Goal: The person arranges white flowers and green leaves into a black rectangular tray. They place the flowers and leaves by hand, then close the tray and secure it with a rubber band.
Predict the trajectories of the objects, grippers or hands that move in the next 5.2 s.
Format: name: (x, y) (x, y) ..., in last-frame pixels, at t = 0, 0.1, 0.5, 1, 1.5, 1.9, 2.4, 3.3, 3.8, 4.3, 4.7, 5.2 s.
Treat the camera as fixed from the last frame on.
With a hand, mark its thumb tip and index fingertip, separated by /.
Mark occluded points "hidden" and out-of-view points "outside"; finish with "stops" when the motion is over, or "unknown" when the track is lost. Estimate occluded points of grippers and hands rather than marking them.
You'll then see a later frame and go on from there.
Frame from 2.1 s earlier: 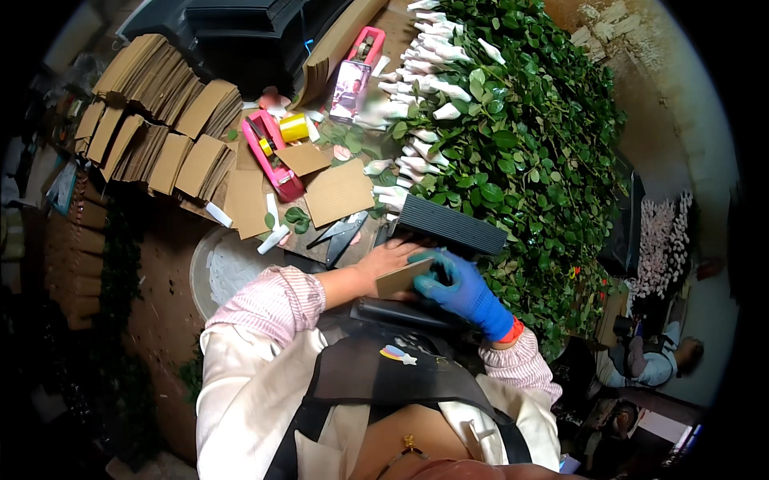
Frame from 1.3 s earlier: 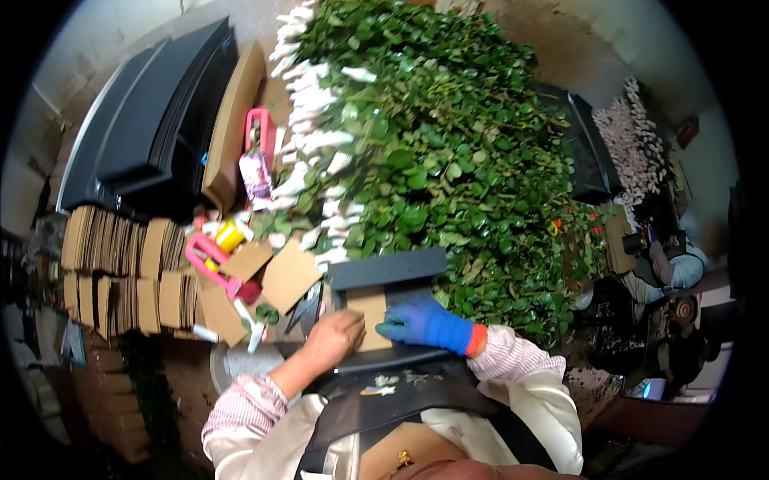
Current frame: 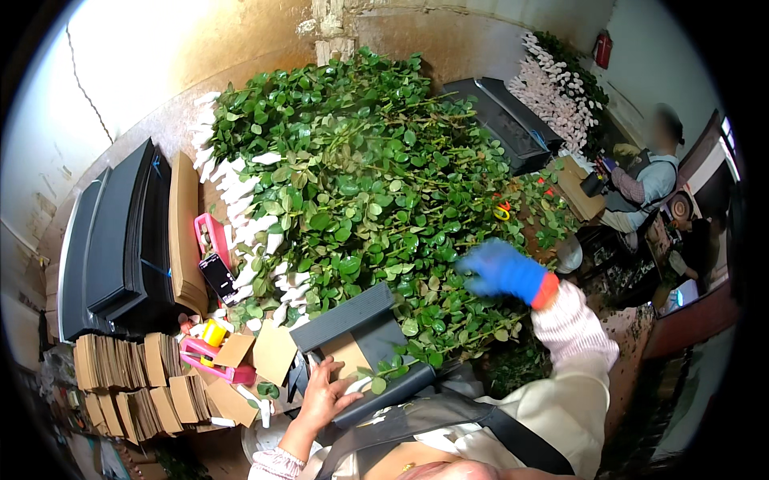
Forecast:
leafy rose with white-netted bud: hidden hidden hidden (351, 199) (370, 339) (408, 318) (400, 354) stops
leafy rose with white-netted bud: hidden hidden hidden hidden hidden hidden hidden (344, 142) (349, 200) (355, 190) (414, 328) (401, 351)
left hand: (360, 398)/(354, 381) (357, 399)/(347, 372) (360, 401)/(355, 388) (361, 398)/(357, 384) (358, 396)/(348, 375) (358, 396)/(331, 352) (359, 398)/(351, 374) (361, 396)/(352, 374) (357, 390)/(350, 374) (358, 383)/(355, 373) (356, 383)/(338, 355) (353, 380)/(347, 357)
right hand: (467, 284)/(464, 272) (408, 218)/(397, 198) (358, 185)/(342, 169) (366, 201)/(363, 191) (416, 302)/(390, 302) (450, 295)/(440, 286) (448, 323)/(437, 312) (411, 138)/(392, 128) (420, 194)/(401, 179) (422, 202)/(405, 185) (469, 294)/(445, 291) (391, 230)/(378, 213)

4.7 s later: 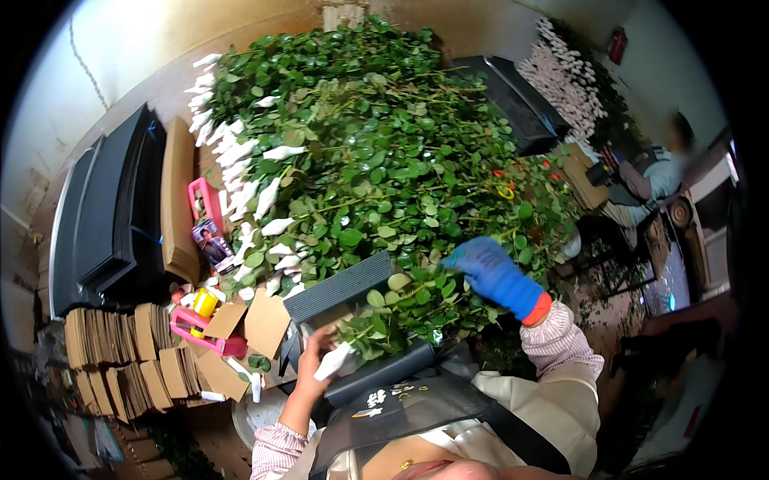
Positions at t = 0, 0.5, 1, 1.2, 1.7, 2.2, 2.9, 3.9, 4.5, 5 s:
leafy rose with white-netted bud: (411, 302) (396, 326) hidden hidden hidden hidden hidden hidden hidden hidden
leafy rose with white-netted bud: hidden (359, 196) (403, 304) (402, 307) (394, 319) (394, 319) hidden hidden hidden hidden
leafy rose with white-netted bud: hidden hidden hidden hidden (359, 226) (380, 183) (346, 284) (347, 311) stops
white foam bud sleeves: hidden hidden hidden hidden hidden hidden hidden (339, 314) (329, 328) (295, 344)
left hand: (348, 359)/(330, 329) (346, 356)/(340, 331) (342, 347)/(330, 332) (340, 348)/(321, 320) (342, 347)/(326, 323) (343, 345)/(328, 320) (346, 345)/(331, 323) (323, 321)/(322, 330) (332, 327)/(331, 336) (283, 348)/(287, 356)
right hand: (468, 270)/(443, 265) (389, 200)/(377, 182) (448, 283)/(426, 281) (439, 290)/(425, 284) (399, 217)/(392, 210) (452, 182)/(439, 165) (444, 230)/(423, 218) (377, 304)/(379, 293) (378, 310)/(379, 291) (379, 315)/(379, 296)

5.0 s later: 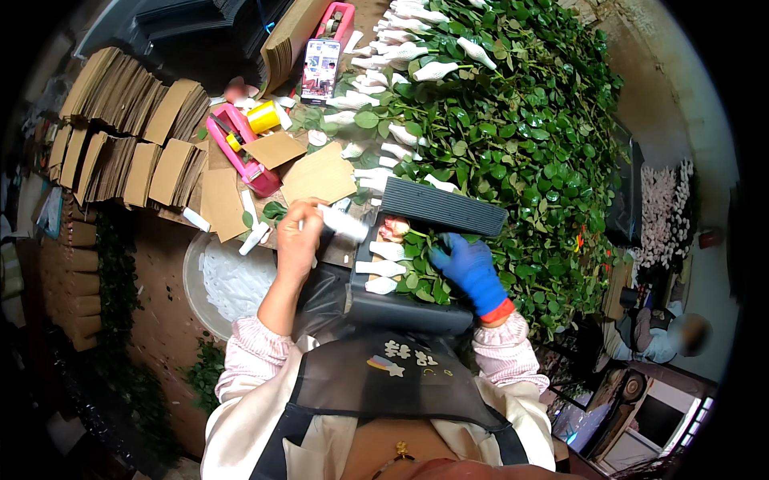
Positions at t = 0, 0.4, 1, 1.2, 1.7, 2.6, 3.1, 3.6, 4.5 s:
leafy rose with white-netted bud: (416, 288) (416, 288) (416, 288) (416, 288) (407, 286) stops
white foam bud sleeves: (341, 223) (366, 244) (321, 240) (333, 264) (358, 276) (222, 273) hidden hidden hidden
left hand: (323, 218)/(321, 229) (361, 240)/(355, 248) (322, 235)/(316, 238) (354, 272)/(337, 262) (372, 289)/(360, 285) (251, 279)/(241, 269) (381, 293)/(375, 237) (386, 277)/(382, 241) (390, 256)/(378, 228)
right hand: (430, 255)/(441, 238) (422, 262)/(438, 238) (423, 276)/(435, 236) (422, 282)/(425, 254) (403, 293)/(412, 280) (400, 294)/(409, 289) (411, 281)/(419, 269) (405, 283)/(408, 267) (407, 261)/(410, 244)

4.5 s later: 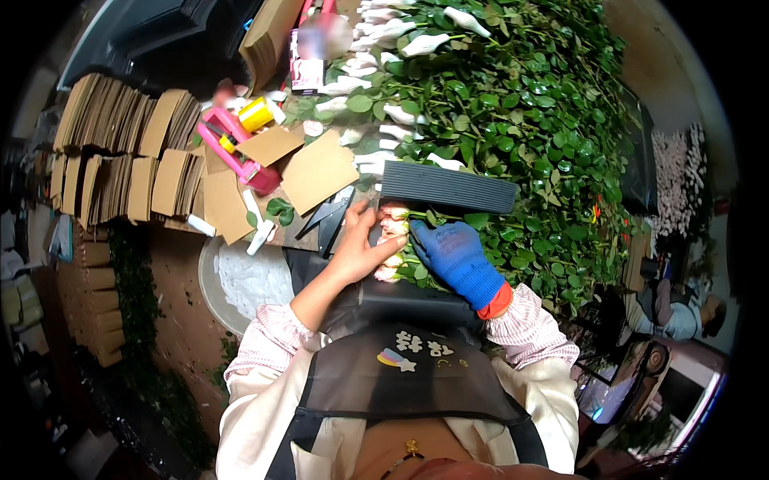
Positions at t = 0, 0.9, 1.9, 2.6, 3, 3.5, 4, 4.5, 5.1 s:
brown cardboard strip: (320, 172) (320, 172) (320, 172) (321, 167) (313, 145) (447, 229) (406, 245) (412, 242) (412, 242)
left hand: (400, 242)/(385, 214) (393, 227)/(390, 201) (418, 254)/(428, 218) (427, 251)/(437, 224) (422, 255)/(425, 226) (414, 261)/(427, 230) (387, 248)/(399, 224) (390, 264)/(394, 255) (384, 266)/(389, 258)
right hand: (417, 245)/(419, 227) (473, 305)/(472, 304) (436, 256)/(445, 232) (325, 184)/(320, 171) (322, 132)/(337, 125) (463, 235)/(452, 228) (425, 237)/(428, 244) (459, 212)/(461, 200) (515, 214)/(519, 202)

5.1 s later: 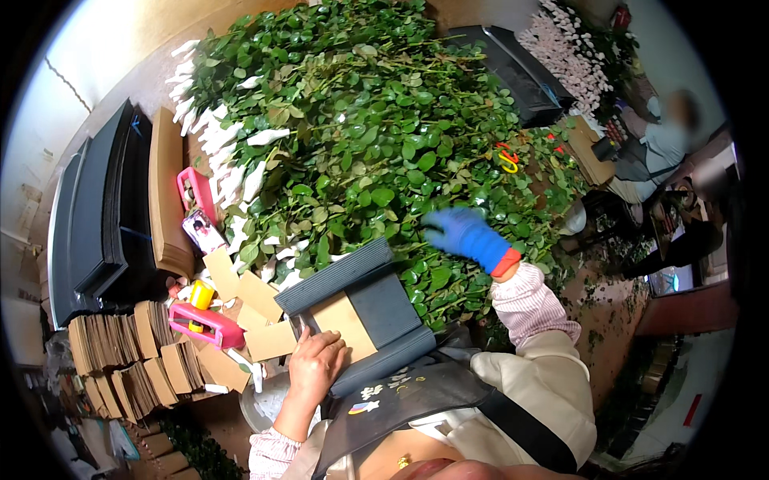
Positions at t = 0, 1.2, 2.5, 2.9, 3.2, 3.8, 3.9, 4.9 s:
leafy rose with white-netted bud: hidden (343, 183) (386, 223) (412, 330) (400, 335) stops
leafy rose with white-netted bud: hidden hidden hidden hidden (359, 135) (380, 193) (390, 216) hidden
left hand: (343, 351)/(343, 344) (342, 346)/(342, 340) (346, 352)/(334, 329) (352, 360)/(347, 342) (351, 363)/(351, 345) stops
right hand: (426, 236)/(426, 222) (379, 173)/(373, 162) (444, 199)/(430, 182) (460, 303)/(450, 292) (392, 154)/(383, 133) (436, 181)/(412, 169) (440, 198)/(419, 190) (457, 135)/(433, 118)

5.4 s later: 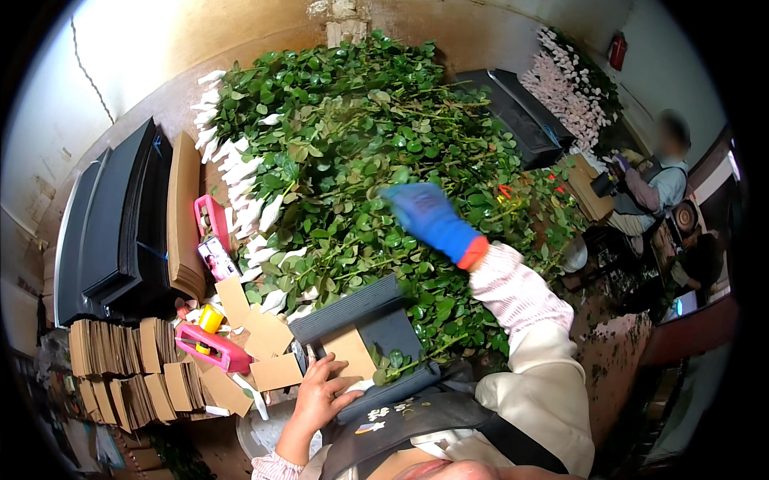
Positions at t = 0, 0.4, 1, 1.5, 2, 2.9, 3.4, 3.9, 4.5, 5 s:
leafy rose with white-netted bud: (361, 218) (316, 225) (374, 255) (410, 351) (410, 351) hidden hidden hidden hidden hidden
leafy rose with white-netted bud: hidden hidden hidden hidden (333, 178) (421, 328) (411, 339) (411, 339) (411, 339) hidden
leafy rose with white-netted bud: hidden hidden hidden hidden hidden hidden (352, 194) (368, 182) (381, 194) (411, 309)
left hand: (360, 396)/(356, 381) (360, 395)/(358, 379) (359, 394)/(356, 375) (364, 395)/(356, 367) (357, 381)/(355, 369) (358, 381)/(347, 355) (359, 381)/(357, 356) (353, 360)/(349, 352) (354, 362)/(350, 352) (348, 363)/(314, 340)
right hand: (401, 207)/(389, 195) (370, 212)/(356, 203) (458, 230)/(441, 221) (467, 306)/(462, 295) (370, 182)/(358, 174) (480, 301)/(467, 296) (372, 195)/(367, 185) (428, 175)/(420, 159) (440, 143)/(424, 129) (473, 284)/(468, 281)

